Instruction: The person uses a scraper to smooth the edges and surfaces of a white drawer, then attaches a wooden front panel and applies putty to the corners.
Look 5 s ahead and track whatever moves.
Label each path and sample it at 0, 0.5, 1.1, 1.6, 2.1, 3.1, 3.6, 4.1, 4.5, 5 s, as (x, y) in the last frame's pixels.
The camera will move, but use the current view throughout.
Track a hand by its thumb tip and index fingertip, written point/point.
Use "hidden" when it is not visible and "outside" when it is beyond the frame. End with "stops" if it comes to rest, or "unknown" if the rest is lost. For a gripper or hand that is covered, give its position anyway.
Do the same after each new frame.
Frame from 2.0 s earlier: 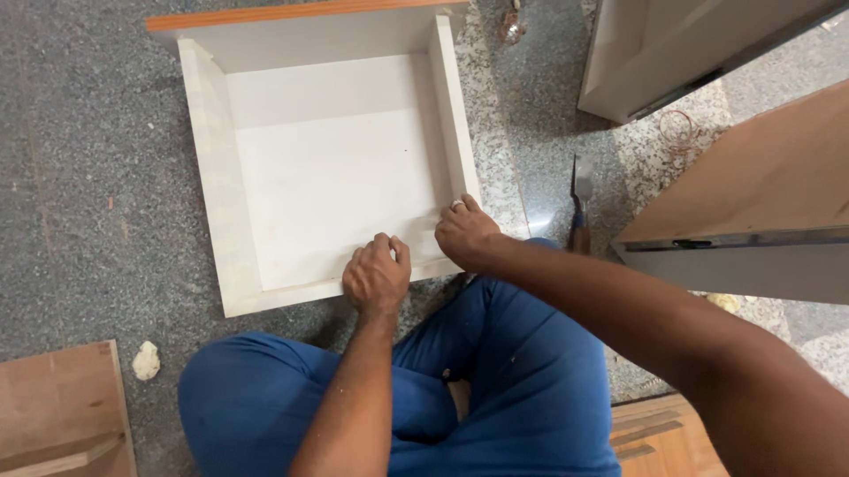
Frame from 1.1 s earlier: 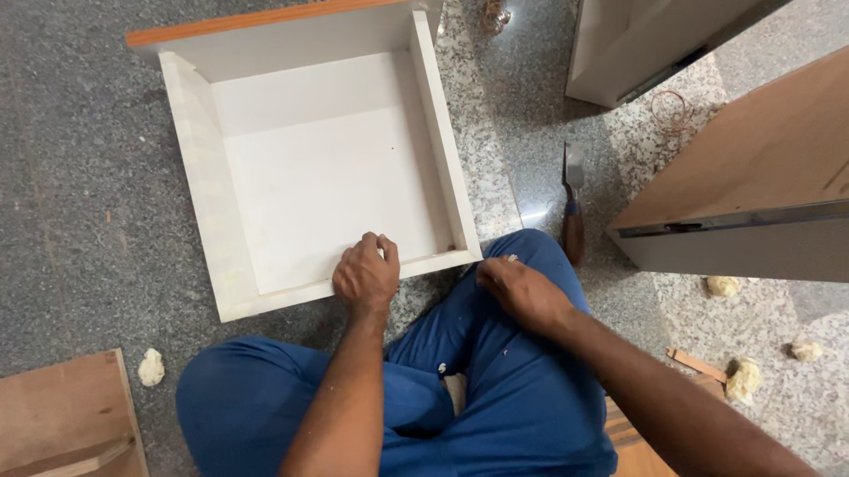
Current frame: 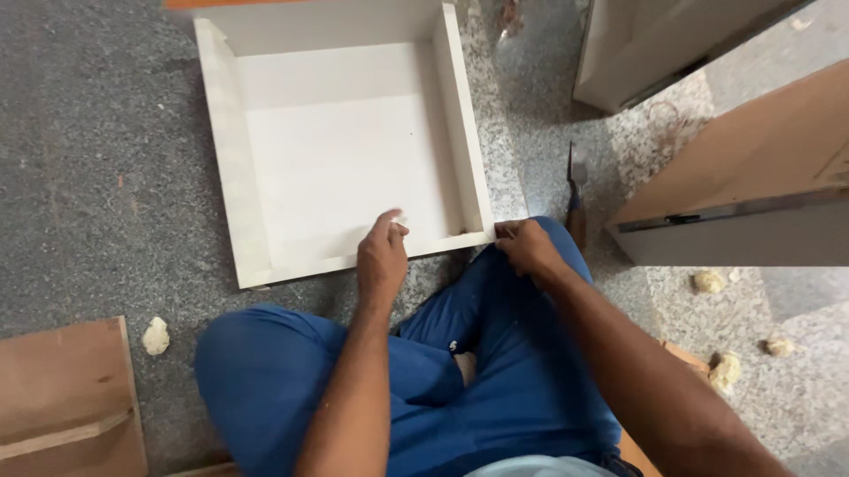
crumpled white masking tape: (399, 221) (400, 228) (444, 227) hidden hidden hidden (455, 277) stops
left hand: (394, 227)/(393, 207) (401, 226)/(400, 226) (448, 223)/(451, 221) (456, 214)/(452, 215) (465, 219)/(461, 215) (479, 261)/(479, 253) (450, 252)/(433, 240) (447, 213)/(444, 217) (444, 228)/(445, 224) (441, 214)/(436, 222)
right hand: (500, 243)/(497, 231) (504, 244)/(497, 232) (493, 231)/(486, 222) (478, 223)/(470, 217) (487, 224)/(479, 219) (484, 249)/(464, 253) (465, 264)/(454, 258) (454, 252)/(449, 238) stops

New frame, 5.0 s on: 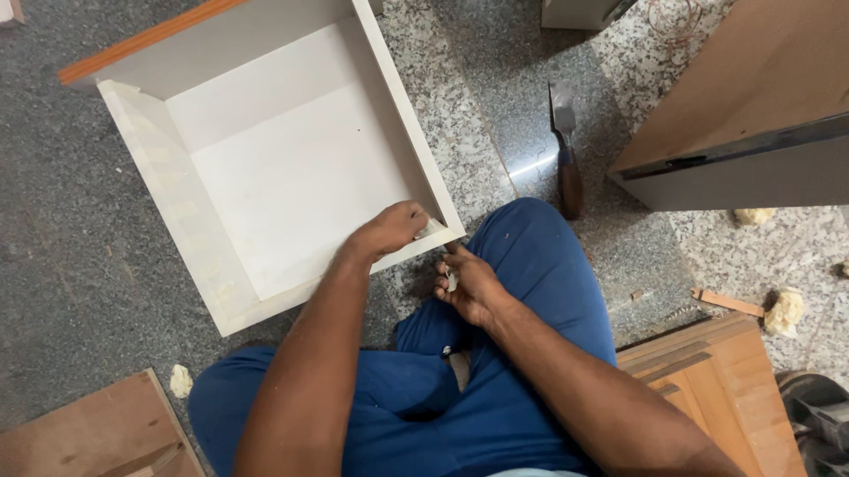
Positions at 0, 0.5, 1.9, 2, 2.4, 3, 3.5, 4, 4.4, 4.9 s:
crumpled white masking tape: (451, 281) (450, 281) (449, 275) (454, 262) (462, 274) (464, 284) (450, 281) (458, 263) (453, 263) (465, 258)
left hand: (425, 219)/(424, 226) (423, 213)/(425, 202) (419, 242)/(421, 239) (426, 270)/(429, 264) (445, 261)/(431, 236) (441, 252)/(441, 244) (443, 270)/(447, 263) (442, 280)/(446, 277) (438, 297)/(442, 284) (421, 281)/(429, 274)
right hand: (446, 259)/(438, 239) (445, 258)/(438, 237) (453, 247)/(435, 255) (460, 246)/(437, 260) (454, 270)/(459, 291) (469, 280)/(465, 300) (456, 266)/(440, 263) (447, 249)/(437, 245) (438, 257)/(431, 249) (445, 244)/(445, 252)

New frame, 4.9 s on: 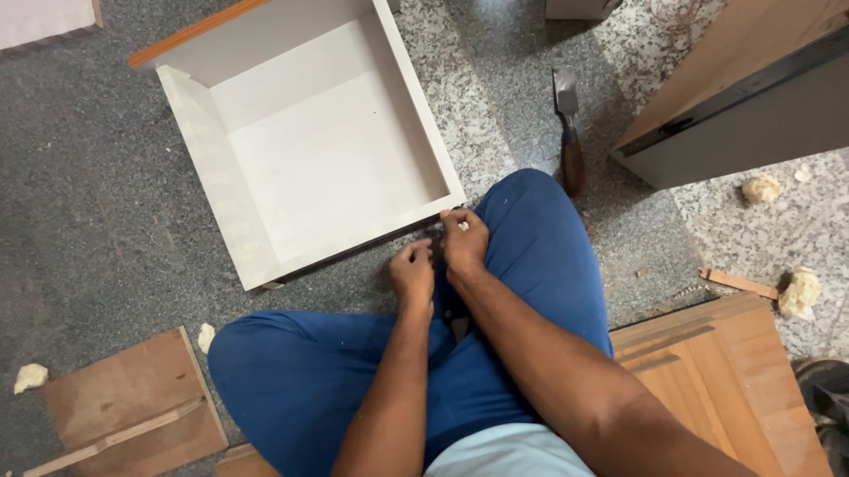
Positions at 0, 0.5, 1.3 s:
crumpled white masking tape: (463, 225) (463, 222) (460, 208)
left hand: (423, 247)/(431, 241) (434, 223)/(439, 221) (452, 215)/(457, 221)

